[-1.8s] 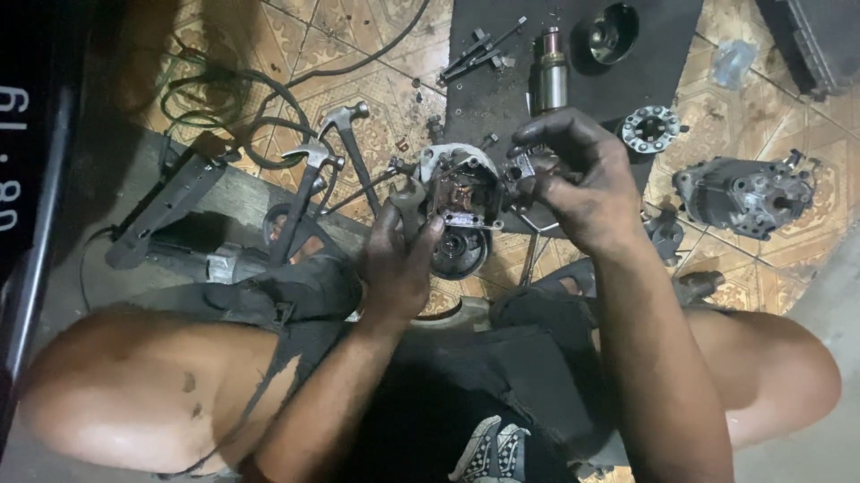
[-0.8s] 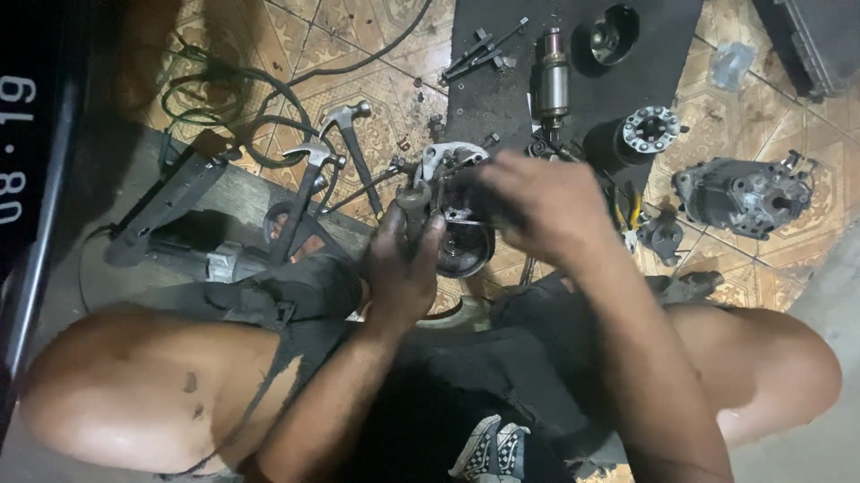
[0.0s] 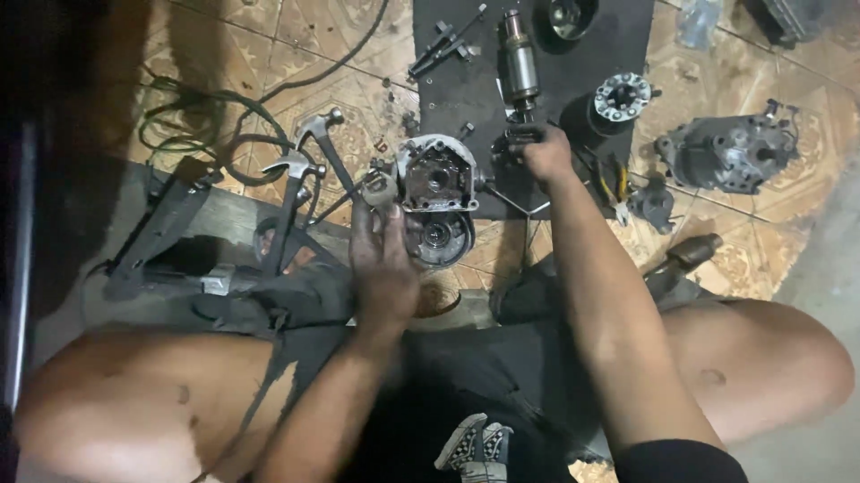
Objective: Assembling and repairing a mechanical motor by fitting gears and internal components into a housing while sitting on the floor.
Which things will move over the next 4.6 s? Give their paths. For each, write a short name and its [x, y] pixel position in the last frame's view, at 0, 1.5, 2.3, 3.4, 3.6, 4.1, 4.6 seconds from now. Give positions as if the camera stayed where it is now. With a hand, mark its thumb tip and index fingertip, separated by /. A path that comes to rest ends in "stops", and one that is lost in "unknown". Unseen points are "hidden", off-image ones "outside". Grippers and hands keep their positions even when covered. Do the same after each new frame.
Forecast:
grey cast metal motor housing: [438, 196] [430, 192] [456, 199] [397, 188] [415, 185] [395, 178] [420, 159]
silver combination wrench: [379, 204] [392, 240] [389, 232] [303, 153] [352, 155] [337, 177] [375, 208]
left hand: [391, 212]/[393, 201] [417, 237]/[398, 231] [419, 226]/[399, 231] [344, 164]/[325, 147] [365, 140]/[367, 145] [345, 171]/[343, 166] [383, 211]/[375, 181]
right hand: [508, 147]/[523, 130] [416, 144]/[422, 119] [502, 152]/[500, 170] [465, 225]/[467, 198] [465, 216]/[470, 181] [438, 253]/[391, 172] [419, 210]/[427, 148]

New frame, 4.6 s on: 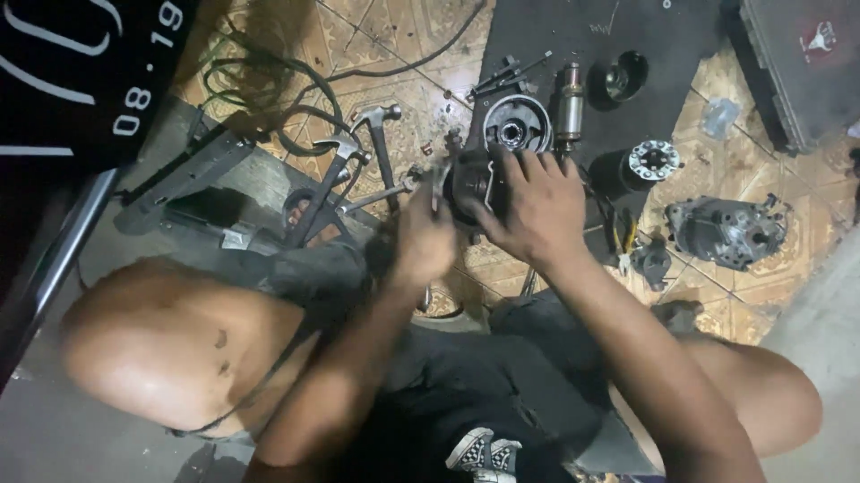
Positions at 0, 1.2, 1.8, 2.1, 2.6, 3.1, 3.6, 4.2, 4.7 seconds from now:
grey cast metal motor housing: [494, 164] [492, 160] [489, 154] [490, 151] [485, 142] [491, 151] [494, 158] stops
silver combination wrench: [438, 199] [449, 226] [454, 236] [450, 232] [426, 253] [480, 67] [414, 137] [431, 162] [458, 165]
left hand: [448, 202]/[442, 174] [466, 249]/[457, 215] [454, 258]/[445, 227] [451, 260]/[443, 217] [474, 225]/[460, 204] [495, 99]/[487, 105] [439, 145]/[436, 148] [450, 183]/[461, 171] [457, 198]/[464, 184]
right hand: [478, 210]/[502, 156] [470, 226]/[469, 177] [475, 234]/[470, 160] [484, 226]/[471, 154] [471, 210]/[469, 145] [460, 197]/[483, 138] [461, 204]/[467, 147] [498, 196]/[483, 158] [489, 201]/[482, 165]

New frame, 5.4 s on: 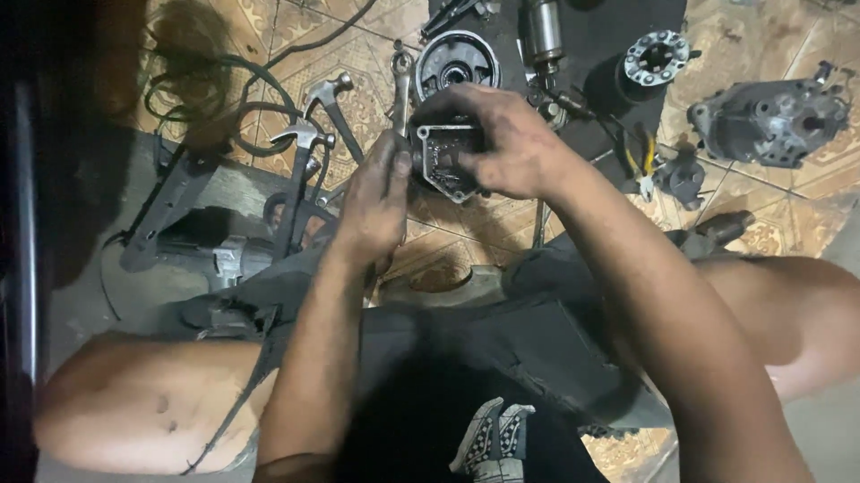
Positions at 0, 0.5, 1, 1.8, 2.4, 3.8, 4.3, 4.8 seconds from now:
silver combination wrench: [399, 127] [388, 130] [402, 116] [407, 110] stops
left hand: [403, 154]/[414, 151] [405, 170]/[411, 166] [412, 167]/[405, 122] [420, 180]/[419, 145] [419, 191]/[424, 157] [414, 171]/[415, 154] stops
right hand: [451, 163]/[422, 119] [483, 159]/[431, 115] [568, 176]/[570, 125] [514, 218]/[484, 151] [487, 233]/[471, 138] [460, 184]/[458, 113] [463, 176]/[446, 127] [460, 177]/[445, 125]

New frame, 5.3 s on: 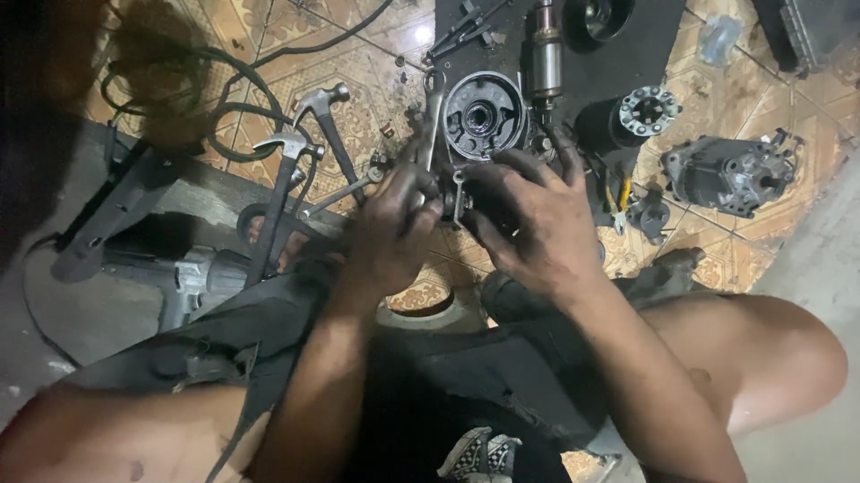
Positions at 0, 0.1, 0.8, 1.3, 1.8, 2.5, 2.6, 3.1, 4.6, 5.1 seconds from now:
left hand: [434, 209]/[438, 197] [433, 199]/[440, 200] [435, 197]/[440, 181] [436, 200]/[438, 195] [436, 205]/[438, 198] [433, 198]/[438, 199] [438, 185]/[438, 200] [441, 181]/[437, 204] [427, 196]/[429, 209] [430, 184]/[434, 204]

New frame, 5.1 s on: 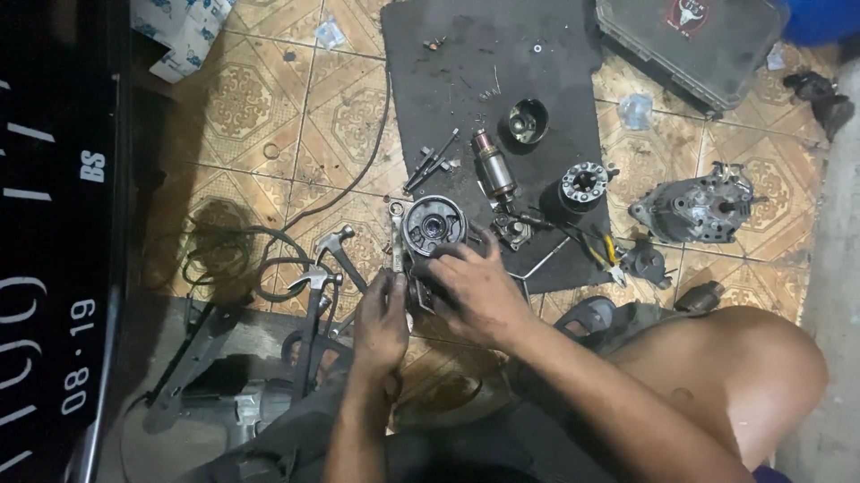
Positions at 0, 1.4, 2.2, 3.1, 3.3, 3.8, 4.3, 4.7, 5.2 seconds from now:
grey cast metal motor housing: [434, 248] [425, 241] [427, 243] [427, 247] [412, 240] stops
silver combination wrench: [398, 252] [371, 252] [381, 255] [389, 309] hidden hidden hidden hidden hidden
short threaded terminal bolt: hidden hidden hidden [464, 277] [494, 273] [571, 248] [583, 244] [579, 243] [517, 236]
small nut and washers: hidden [410, 279] [406, 278] hidden hidden hidden [455, 249] [454, 232] [454, 232]
left hand: [397, 283]/[409, 297] [391, 282]/[402, 285] [391, 287]/[402, 280] [396, 326]/[395, 324] [439, 361]/[441, 357] [495, 295]/[495, 304] [476, 245]/[475, 241] [473, 290]/[477, 243] [432, 363]/[437, 331]
right hand: [440, 305]/[428, 274] [436, 298]/[423, 265] [441, 290]/[420, 261] [469, 288]/[469, 252] [504, 285]/[513, 244] [576, 266]/[622, 234] [587, 267]/[632, 228] [583, 263]/[624, 225] [526, 246]/[541, 210]

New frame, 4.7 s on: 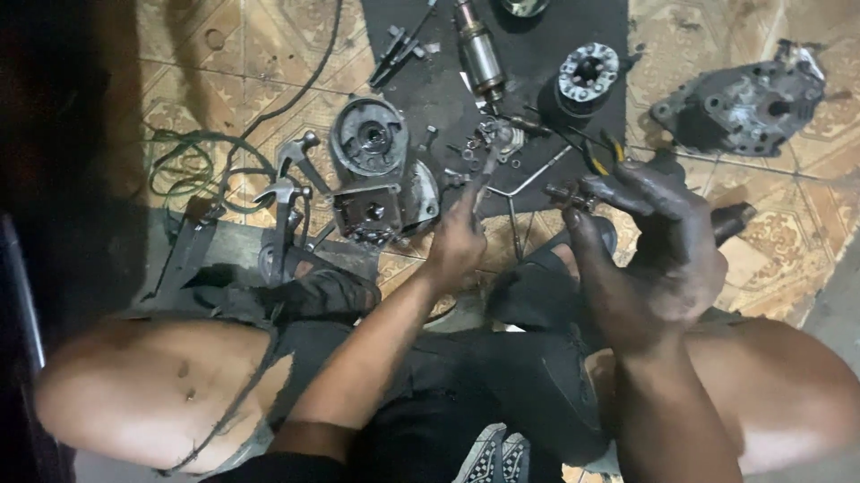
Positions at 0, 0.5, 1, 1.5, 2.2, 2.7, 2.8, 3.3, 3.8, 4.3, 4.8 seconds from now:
grey cast metal motor housing: [376, 174] [376, 174] [339, 191] [348, 193] [343, 178] [333, 197] [337, 198] [357, 202] [363, 200] [362, 199] [368, 195]
short threaded terminal bolt: [571, 196] [496, 181] [427, 191] [418, 202] [420, 200] [418, 198] [417, 196] [413, 196] [412, 202] [407, 199] [401, 201]
left hand: [471, 228]/[479, 174] [399, 315]/[406, 283] [331, 259]/[327, 250] [343, 273]/[346, 267] [345, 245]/[344, 241] [296, 260]/[319, 237] [304, 267]/[326, 248] [347, 287]/[359, 244] [353, 269]/[357, 243] [355, 300]/[368, 256] [369, 280]/[373, 247]
right hand: [576, 220]/[634, 176] [508, 194]/[527, 148] [435, 207]/[438, 158] [434, 218]/[430, 166] [430, 211]/[424, 168] [425, 208]/[423, 165] [423, 206]/[423, 168] [420, 204]/[418, 167] [418, 208]/[415, 166] [414, 207]/[412, 167] [410, 208]/[406, 168]

